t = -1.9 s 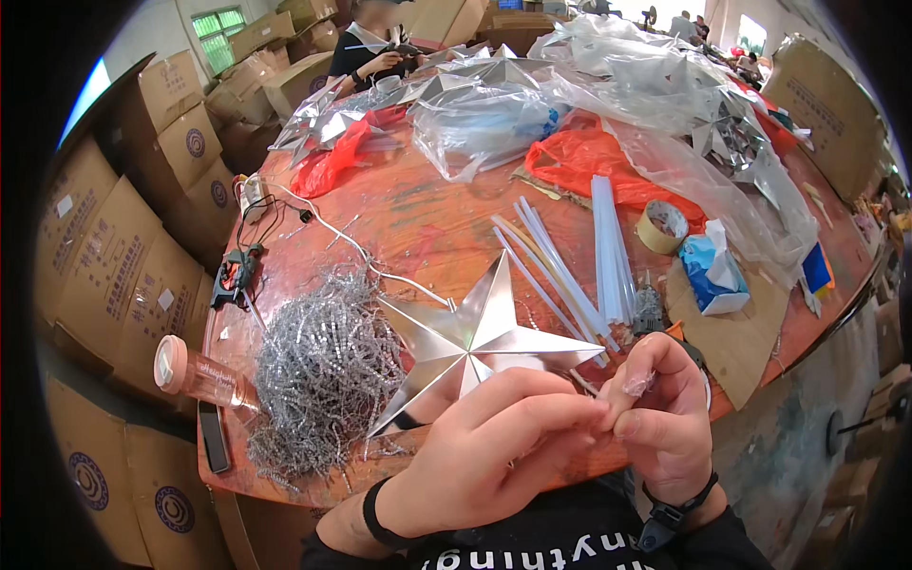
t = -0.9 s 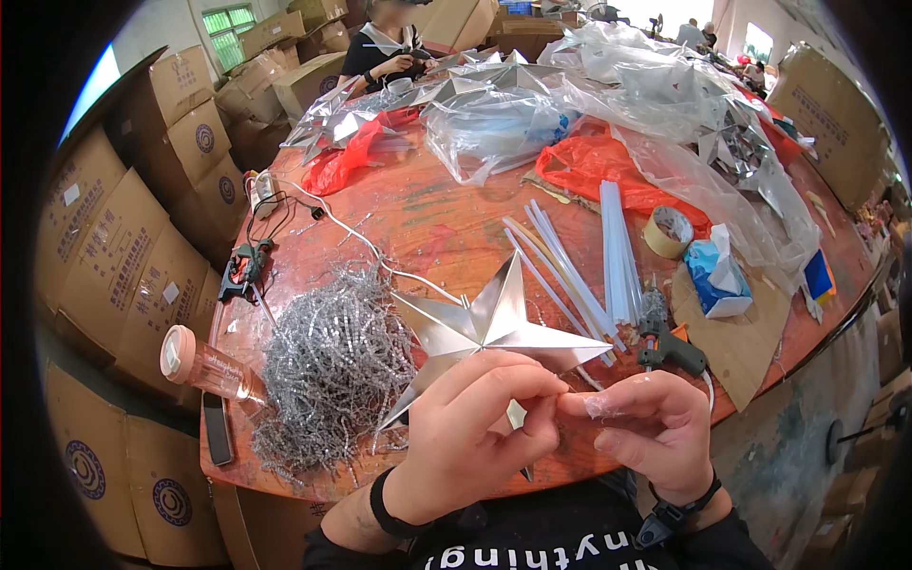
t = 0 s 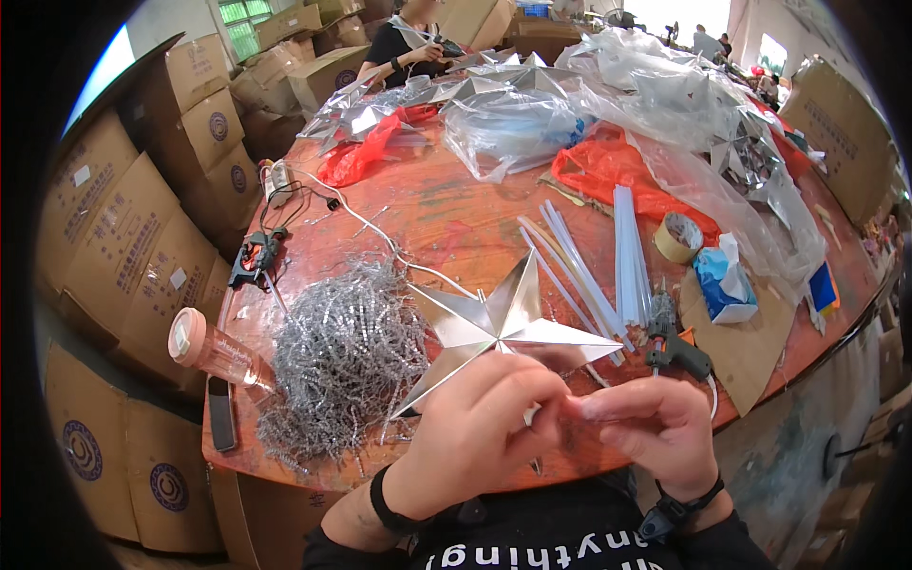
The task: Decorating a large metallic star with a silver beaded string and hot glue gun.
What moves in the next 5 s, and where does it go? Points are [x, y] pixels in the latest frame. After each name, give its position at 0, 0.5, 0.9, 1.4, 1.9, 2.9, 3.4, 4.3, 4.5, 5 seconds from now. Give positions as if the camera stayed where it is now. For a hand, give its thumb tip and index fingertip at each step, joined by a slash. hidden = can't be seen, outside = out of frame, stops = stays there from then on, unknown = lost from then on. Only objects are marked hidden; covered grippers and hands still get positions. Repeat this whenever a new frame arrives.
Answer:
large silver metallic star: [499, 339] [499, 339] [499, 339] [499, 339] [499, 339] [499, 339] [499, 339] [499, 339] [491, 349] [499, 360]
left hand: [549, 404]/[558, 385] [505, 399]/[517, 385] [382, 368]/[387, 381] [314, 348]/[356, 406] [246, 379]/[246, 400] [323, 356]/[345, 414] [499, 467]/[494, 511] [420, 406]/[405, 359] [422, 419]/[410, 371] [445, 422]/[435, 397]
right hand: [605, 432]/[589, 406] [733, 381]/[720, 367] [741, 387]/[755, 372] [733, 369]/[753, 351] [745, 373]/[753, 365] [752, 380]/[761, 368] [577, 509]/[602, 466] [824, 430]/[833, 423] [826, 427]/[831, 435] [697, 366]/[704, 326]

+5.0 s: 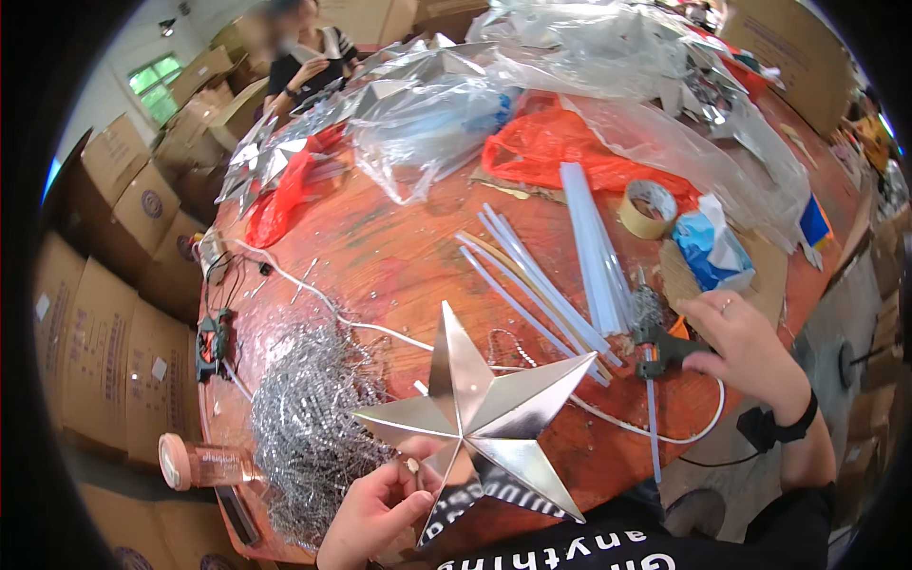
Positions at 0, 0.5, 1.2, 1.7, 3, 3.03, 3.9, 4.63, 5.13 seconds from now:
large silver metallic star: [463, 437] [491, 399] [481, 366] [485, 367] [460, 370] stops
dark green hot glue gun: [657, 343] [673, 329] [614, 354] [611, 426] [584, 385] [584, 384] [585, 401] [608, 458] [617, 501]
left hand: [431, 495]/[416, 467] [470, 453]/[454, 396] [445, 437]/[436, 395] [469, 445]/[473, 459] [426, 442]/[398, 389] [425, 441]/[398, 389] [423, 444]/[397, 390] [420, 440]/[396, 387] [419, 438]/[394, 386]
right hand: [696, 359]/[697, 314] [694, 355]/[692, 315] [628, 419]/[606, 336] [613, 481]/[583, 409] [593, 479]/[599, 363] [591, 473]/[597, 359] [600, 494]/[608, 376] [612, 529]/[625, 427] [637, 563]/[641, 466]

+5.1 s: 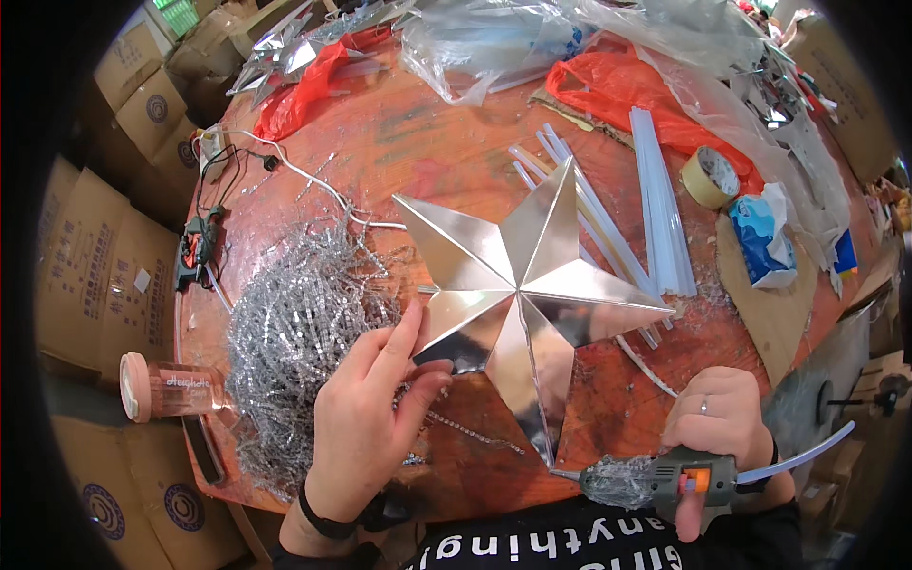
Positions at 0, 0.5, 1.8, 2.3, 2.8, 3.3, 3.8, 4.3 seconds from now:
dark green hot glue gun: [664, 480] [744, 260] [705, 276] stops
silver beaded string: [475, 435] [475, 435] [505, 450] [522, 486] outside [632, 399] [598, 393] [676, 400]
right hand: [672, 552]/[686, 444] [742, 289]/[757, 260] [757, 476]/[749, 316] [682, 560]/[738, 472] outside/[560, 536] [690, 439]/[664, 455] [645, 441]/[630, 447] [701, 431]/[686, 430]

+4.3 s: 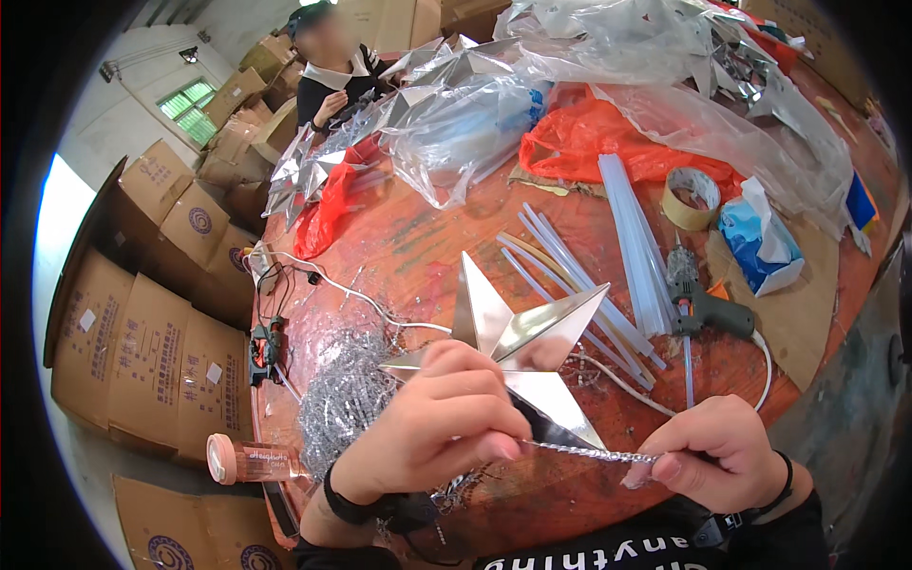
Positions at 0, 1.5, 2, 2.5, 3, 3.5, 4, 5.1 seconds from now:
dark green hot glue gun: [694, 306] [694, 306] [694, 306] [694, 306] [694, 306] [694, 306] [694, 306] [665, 347]
silver beaded string: [584, 452] [551, 424] [553, 424] [550, 425] [547, 420] [557, 419] [574, 408] [566, 363]
left hand: [529, 463]/[522, 436] [474, 377]/[480, 348] [475, 374]/[481, 340] [478, 374]/[486, 340] [478, 376]/[487, 342] [440, 350]/[447, 312] [479, 504]/[463, 471] [452, 456]/[433, 413]
right hand: [642, 473]/[632, 472] [626, 485]/[632, 481] [628, 487]/[631, 483] [623, 484]/[627, 485] [622, 476]/[634, 483] [634, 477]/[645, 475] [706, 349]/[713, 285] [734, 429]/[687, 305]

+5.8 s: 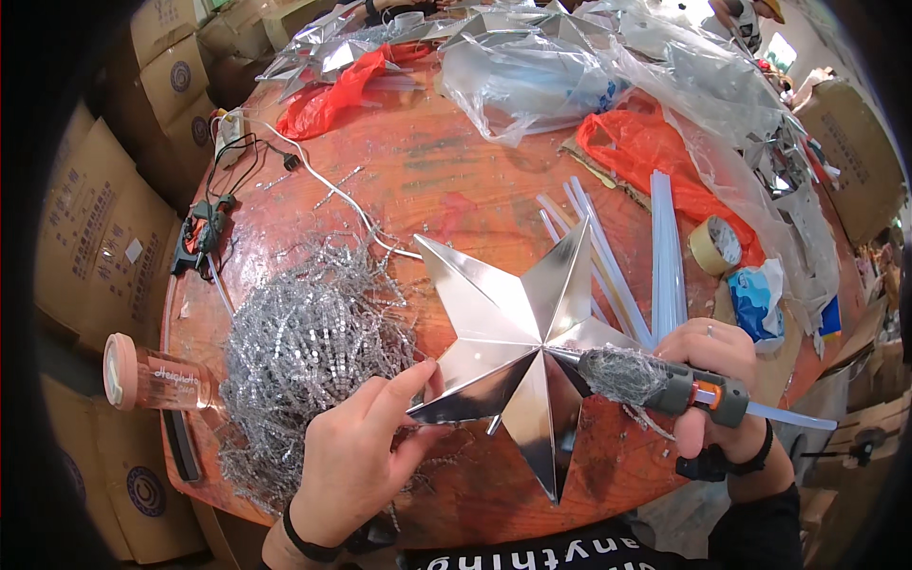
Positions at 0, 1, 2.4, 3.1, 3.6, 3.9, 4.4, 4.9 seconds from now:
large silver metallic star: [543, 348] [544, 343] [550, 367] stops
dark green hot glue gun: [670, 386] [674, 474] [710, 356] stops
silver beaded string: [573, 353] [608, 352] [590, 298] stops
silver beaded string: hidden hidden hidden [434, 422] [771, 389] [825, 392] [726, 441] [649, 421]
left hand: [433, 435]/[423, 372] [434, 429]/[426, 363] [228, 452]/[232, 394] [438, 452]/[435, 452] [393, 455]/[381, 441] [350, 512]/[346, 438] [736, 462]/[714, 443] [576, 434]/[584, 424]
right hand: [663, 474]/[669, 368] [676, 550]/[678, 450] [798, 374]/[803, 333] [502, 495]/[383, 368] unknown

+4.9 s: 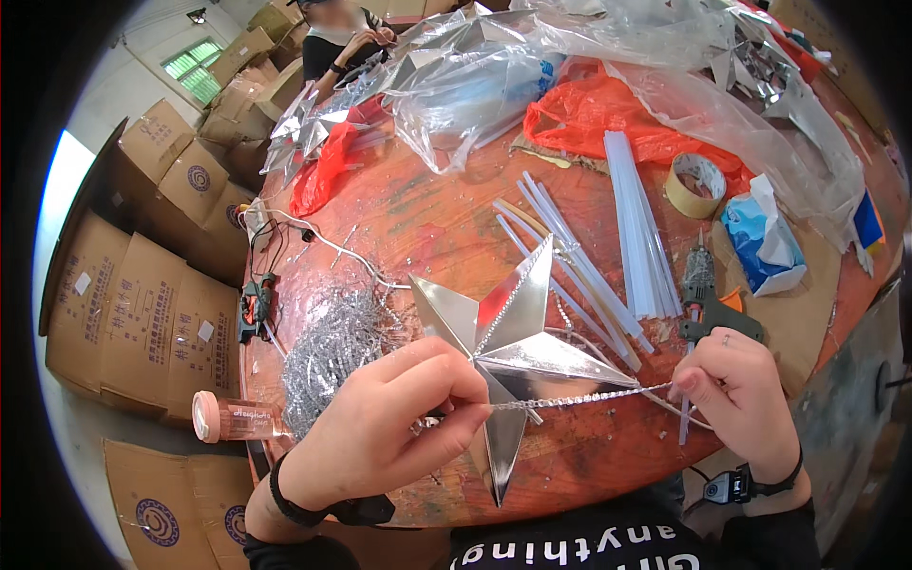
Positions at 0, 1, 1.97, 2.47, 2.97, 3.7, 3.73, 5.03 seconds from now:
dark green hot glue gun: [707, 309] [707, 309] [707, 309] [707, 309] [707, 309] [707, 309] [707, 309] [567, 386]
silver beaded string: [577, 399] [564, 382] [558, 382] [559, 382] [560, 381] [559, 375] [559, 375] [558, 363]
left hand: [478, 413]/[472, 404] [474, 361]/[454, 361] [469, 364]/[448, 361] [466, 368]/[445, 360] [469, 363]/[448, 360] [411, 375]/[398, 322] [433, 397]/[406, 335] [422, 447]/[397, 399]
right hand: [665, 391]/[675, 383] [652, 403]/[666, 399] [644, 400]/[658, 401] [646, 402]/[666, 401] [644, 399]/[658, 399] [724, 342]/[732, 295] [729, 339]/[737, 289] [579, 484]/[610, 364]

